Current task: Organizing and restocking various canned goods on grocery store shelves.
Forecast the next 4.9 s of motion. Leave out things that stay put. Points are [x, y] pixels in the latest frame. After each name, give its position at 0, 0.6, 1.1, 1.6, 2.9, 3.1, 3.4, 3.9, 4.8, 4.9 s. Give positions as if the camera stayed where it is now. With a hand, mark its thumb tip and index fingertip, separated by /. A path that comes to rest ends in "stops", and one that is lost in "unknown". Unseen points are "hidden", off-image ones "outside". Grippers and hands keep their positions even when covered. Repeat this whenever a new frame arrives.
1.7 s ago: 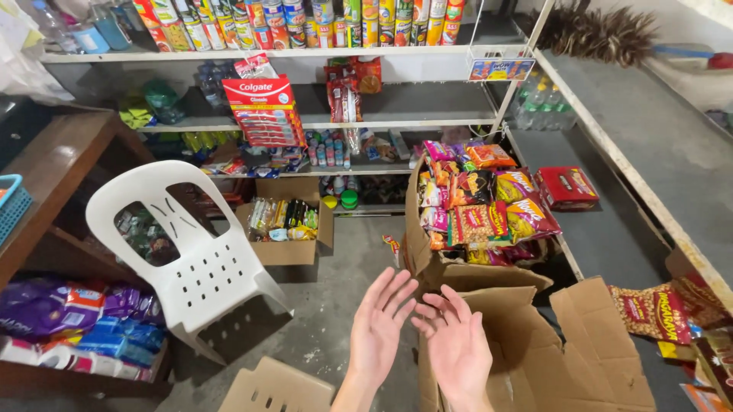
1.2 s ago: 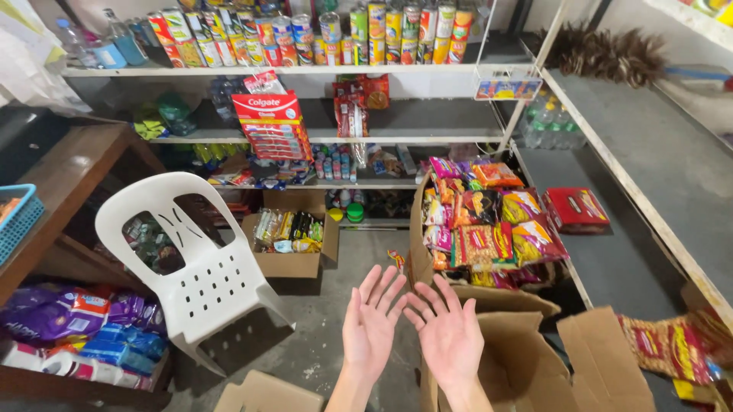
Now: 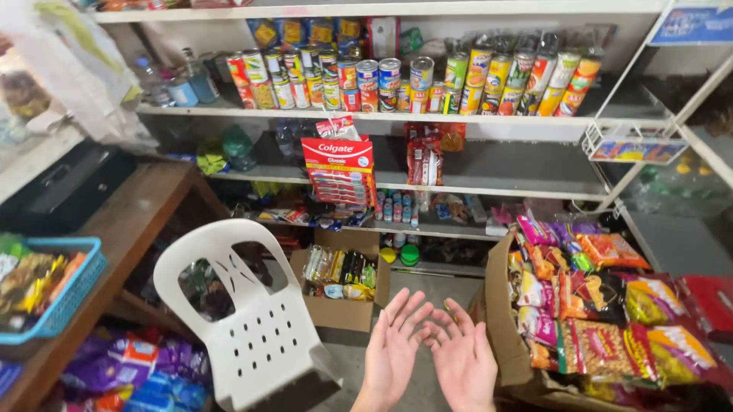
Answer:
left hand: [381, 312]/[407, 290] [395, 220]/[421, 210] [427, 139]/[441, 130] [453, 31]/[455, 17] [435, 4]/outside [436, 2]/outside [435, 0]/outside [433, 0]/outside outside outside
right hand: [484, 322]/[449, 302] [487, 245]/[461, 229] [491, 150]/[470, 144] [469, 41]/[467, 34] outside outside [445, 1]/outside [444, 2]/outside outside outside

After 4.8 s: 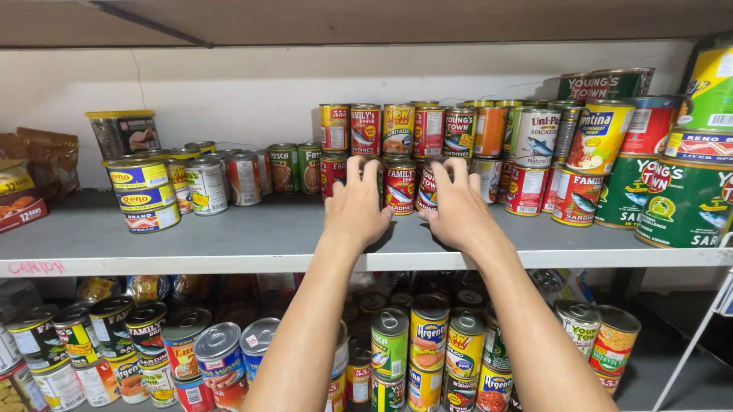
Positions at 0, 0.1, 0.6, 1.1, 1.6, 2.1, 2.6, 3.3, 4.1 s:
green Young's Town sardines can: [366, 183] [368, 182] [373, 182] [375, 181] [356, 168] outside hidden hidden hidden
red Young's Town sardines can: [431, 188] [434, 186] [436, 186] [431, 191] [459, 180] outside hidden hidden hidden
left hand: [389, 212]/[376, 163] [389, 204]/[364, 165] [370, 206]/[372, 162] [370, 197]/[368, 160] [375, 157]/[350, 141] [442, 392]/[481, 351] unknown
right hand: [421, 216]/[435, 162] [426, 210]/[443, 167] [432, 198]/[439, 163] [426, 194]/[438, 154] [459, 163]/[509, 128] outside unknown

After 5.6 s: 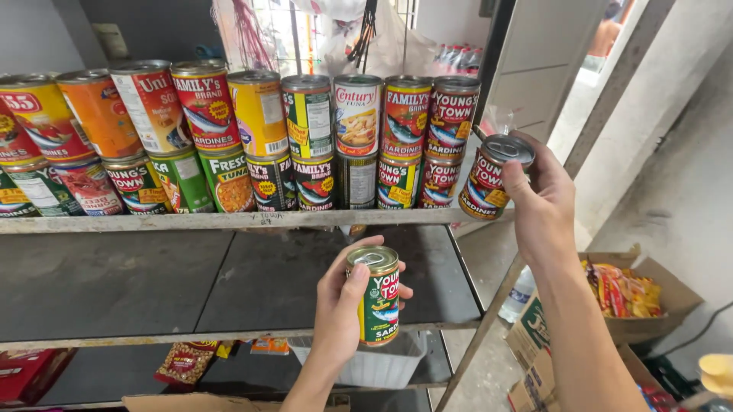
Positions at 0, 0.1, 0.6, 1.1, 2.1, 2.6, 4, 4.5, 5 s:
green Young's Town sardines can: [376, 296] [378, 293] [394, 281] [424, 266] [492, 204] [538, 153] [504, 123] [500, 131] [500, 131]
left hand: [362, 264]/[381, 241] [366, 262]/[382, 239] [383, 251]/[394, 230] [421, 237]/[423, 215] [494, 176]/[483, 148] [546, 131]/[509, 97] [503, 120]/[499, 88] [463, 187]/[464, 152] [249, 365]/[252, 323]
right hand: [507, 160]/[510, 135] [504, 156]/[509, 130] [493, 161]/[488, 139] [495, 167]/[502, 138] [517, 180]/[527, 154] [518, 188]/[524, 147] [486, 152]/[503, 117] [496, 211]/[522, 193] [349, 318]/[314, 296]

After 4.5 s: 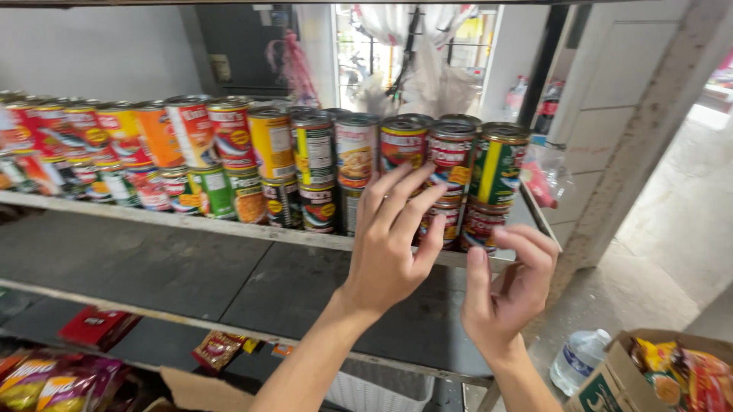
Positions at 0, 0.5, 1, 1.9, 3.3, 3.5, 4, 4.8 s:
left hand: [440, 218]/[439, 184] [220, 350]/[234, 314] outside outside outside unknown
right hand: [476, 248]/[503, 233] [317, 328]/[293, 301] outside outside outside outside unknown

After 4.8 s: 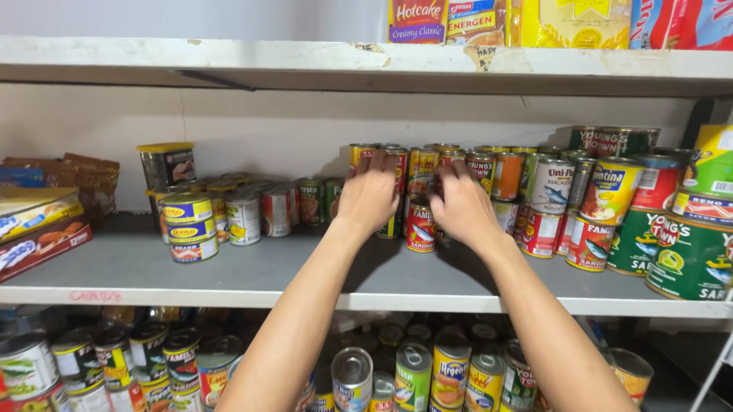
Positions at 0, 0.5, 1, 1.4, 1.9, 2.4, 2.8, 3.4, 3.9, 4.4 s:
red Family's Brand sardines can: [394, 171] [394, 171] [385, 171] [384, 179] [382, 196] [441, 377] outside hidden hidden hidden
yellow Wow Ulam afritada can: [423, 172] [423, 172] [421, 170] [424, 175] [463, 196] [516, 386] outside hidden hidden hidden
left hand: [392, 192]/[389, 163] [387, 198]/[388, 146] [394, 197]/[384, 160] [391, 194]/[382, 161] [397, 182]/[357, 164] [411, 314]/[437, 298] outside unknown
right hand: [433, 194]/[437, 172] [419, 195]/[427, 147] [415, 191]/[429, 152] [420, 191]/[434, 173] [453, 188]/[494, 160] [574, 340]/[524, 306] outside unknown

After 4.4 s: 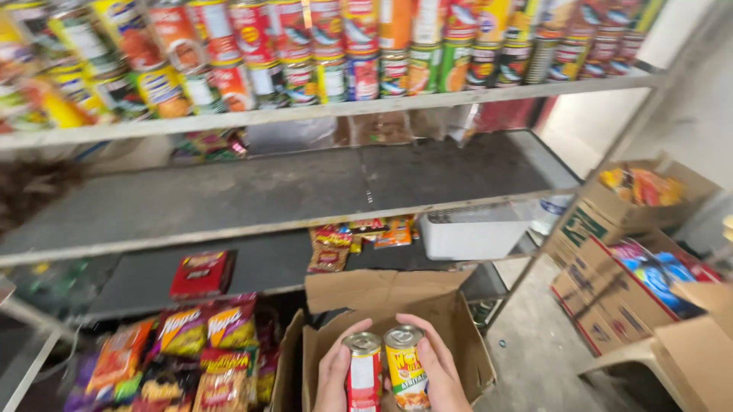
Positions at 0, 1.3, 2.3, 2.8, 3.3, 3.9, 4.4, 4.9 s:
red Family's Brand sardines can: [363, 373] [637, 395] [600, 256] [568, 211] [547, 194] [537, 192] stops
yellow Wow Ulam afritada can: [407, 367] outside [645, 264] [596, 210] [571, 177] [555, 166] [549, 158] [546, 158]
left hand: [345, 346]/[368, 324] [623, 347]/[645, 346] [587, 227]/[603, 232] [552, 189]/[562, 189] [536, 175]/[537, 173] [527, 172]/[527, 170] stops
right hand: [422, 338]/[400, 321] outside/[700, 373] [646, 256]/[634, 243] [592, 207]/[582, 195] [570, 182]/[558, 163] [553, 174]/[559, 149] [544, 164]/[556, 140] [544, 166]/[553, 143]

